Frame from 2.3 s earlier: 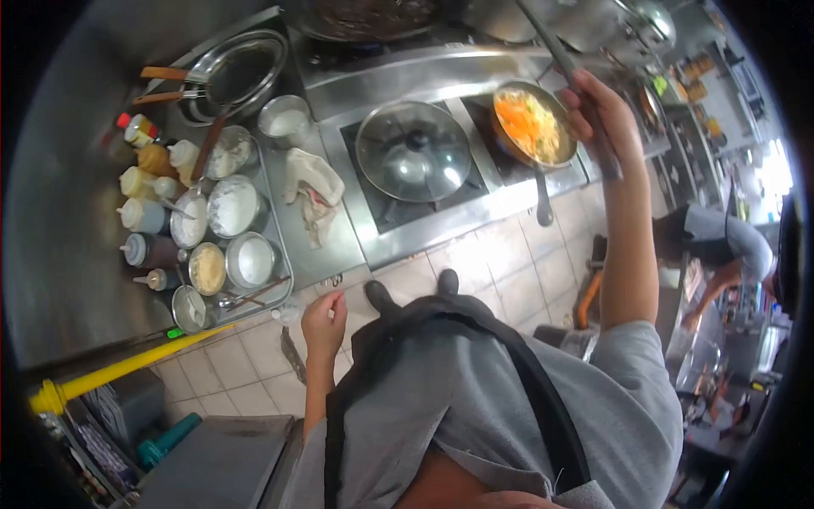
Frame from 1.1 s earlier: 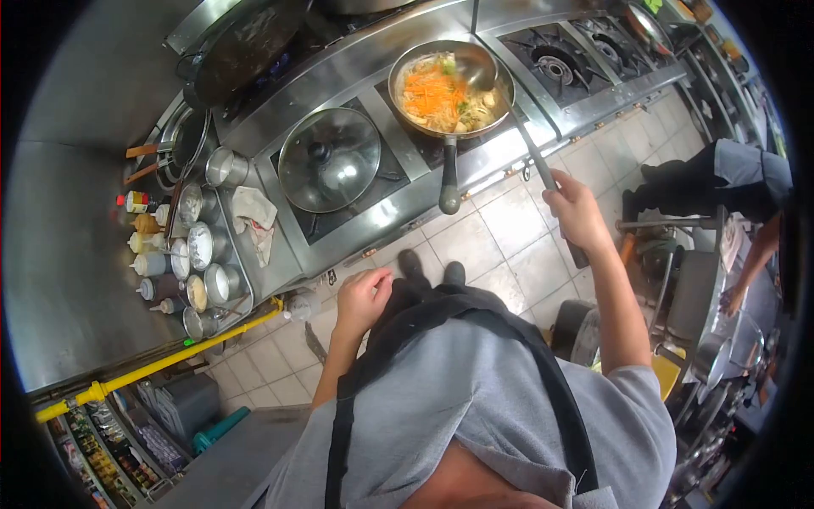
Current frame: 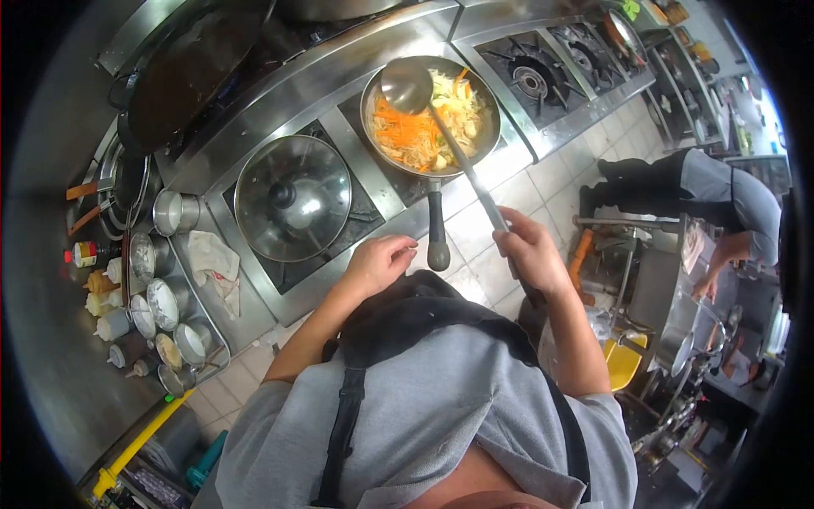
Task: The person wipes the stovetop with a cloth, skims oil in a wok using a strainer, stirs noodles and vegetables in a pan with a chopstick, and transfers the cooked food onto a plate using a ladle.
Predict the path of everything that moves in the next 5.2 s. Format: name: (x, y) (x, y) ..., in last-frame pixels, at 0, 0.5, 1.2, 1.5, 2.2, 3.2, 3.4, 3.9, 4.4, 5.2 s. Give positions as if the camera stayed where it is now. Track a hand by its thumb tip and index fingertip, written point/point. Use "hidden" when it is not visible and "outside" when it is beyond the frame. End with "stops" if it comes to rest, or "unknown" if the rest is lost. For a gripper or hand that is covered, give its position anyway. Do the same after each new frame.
frying pan with black handle: (430, 117) (430, 116) (430, 119) (429, 120) (431, 118) (430, 119) (432, 119) (441, 137) (569, 112) (663, 109)
long metal ladle: (455, 153) (481, 154) (469, 153) (490, 169) (494, 174) (525, 187) (491, 209) (573, 184) (658, 205) (724, 185)
noodles with carrots and vegetables: (422, 127) (420, 123) (432, 130) (434, 132) (428, 130) (425, 128) (431, 120) (441, 141) (570, 116) (663, 110)
left hand: (413, 254)/(413, 246) (443, 229)/(447, 228) (433, 229)/(434, 224) (425, 229)/(426, 225) (426, 224)/(429, 219) (425, 223)/(428, 218) (426, 223)/(429, 217) (441, 254)/(437, 251) (572, 207)/(570, 202) (665, 133)/(664, 132)
right hand: (498, 233)/(496, 213) (517, 243)/(518, 211) (539, 228)/(530, 197) (558, 244)/(553, 215) (510, 257)/(510, 235) (556, 293)/(552, 269) (540, 304)/(533, 283) (566, 288)/(563, 283) (633, 278)/(632, 277) (710, 198)/(709, 197)

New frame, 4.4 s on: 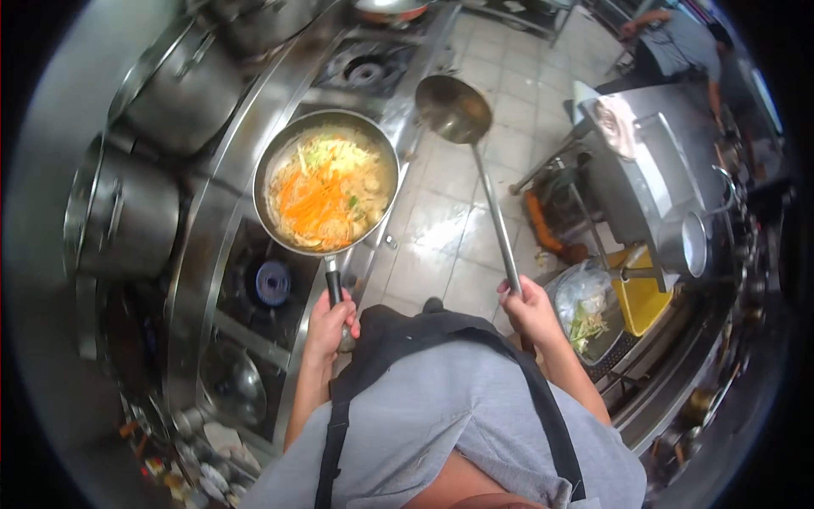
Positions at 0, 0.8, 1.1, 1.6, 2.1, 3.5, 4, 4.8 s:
frying pan with black handle: (327, 182) (476, 11) outside outside outside outside stops
long metal ladle: (485, 178) (591, 31) (608, 46) outside (568, 6) outside outside outside
noodles with carrots and vegetables: (326, 190) (470, 21) outside outside outside outside outside outside
left hand: (352, 304)/(349, 300) (461, 64)/(460, 63) (486, 24)/(486, 23) outside outside outside outside outside
right hand: (503, 297)/(503, 295) (584, 67)/(582, 66) (598, 67)/(597, 66) (565, 11)/(564, 12) (566, 11)/(566, 14) outside outside outside

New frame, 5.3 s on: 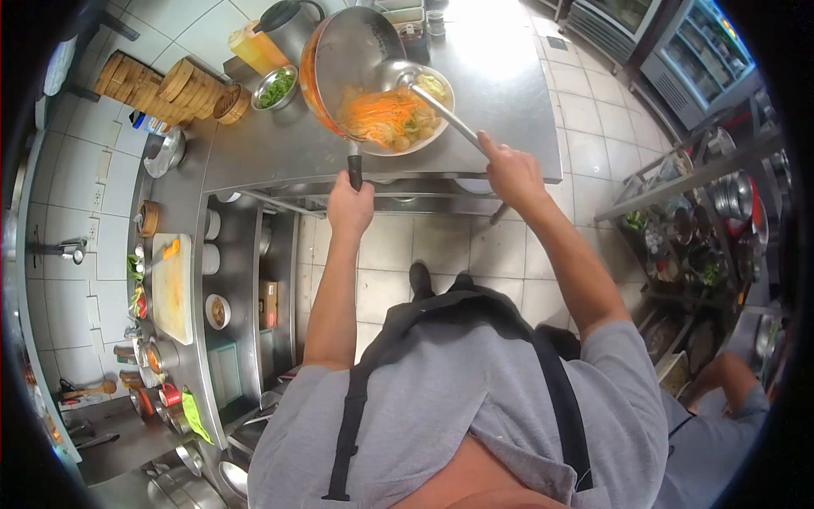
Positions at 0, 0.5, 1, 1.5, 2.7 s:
frying pan with black handle: (354, 76) (347, 77) (345, 77) (331, 71) (291, 66)
long metal ladle: (448, 116) (438, 132) (426, 111) (445, 115) (399, 83)
noodles with carrots and vegetables: (393, 115) (410, 110) (395, 114) stops
left hand: (367, 183)/(355, 184) (359, 186)/(349, 186) (347, 188)/(330, 179) (326, 185)/(311, 178) (316, 181)/(311, 180)
right hand: (497, 161)/(482, 137) (498, 168)/(476, 141) (480, 153)/(464, 125) (498, 151)/(482, 129) (455, 134)/(450, 107)

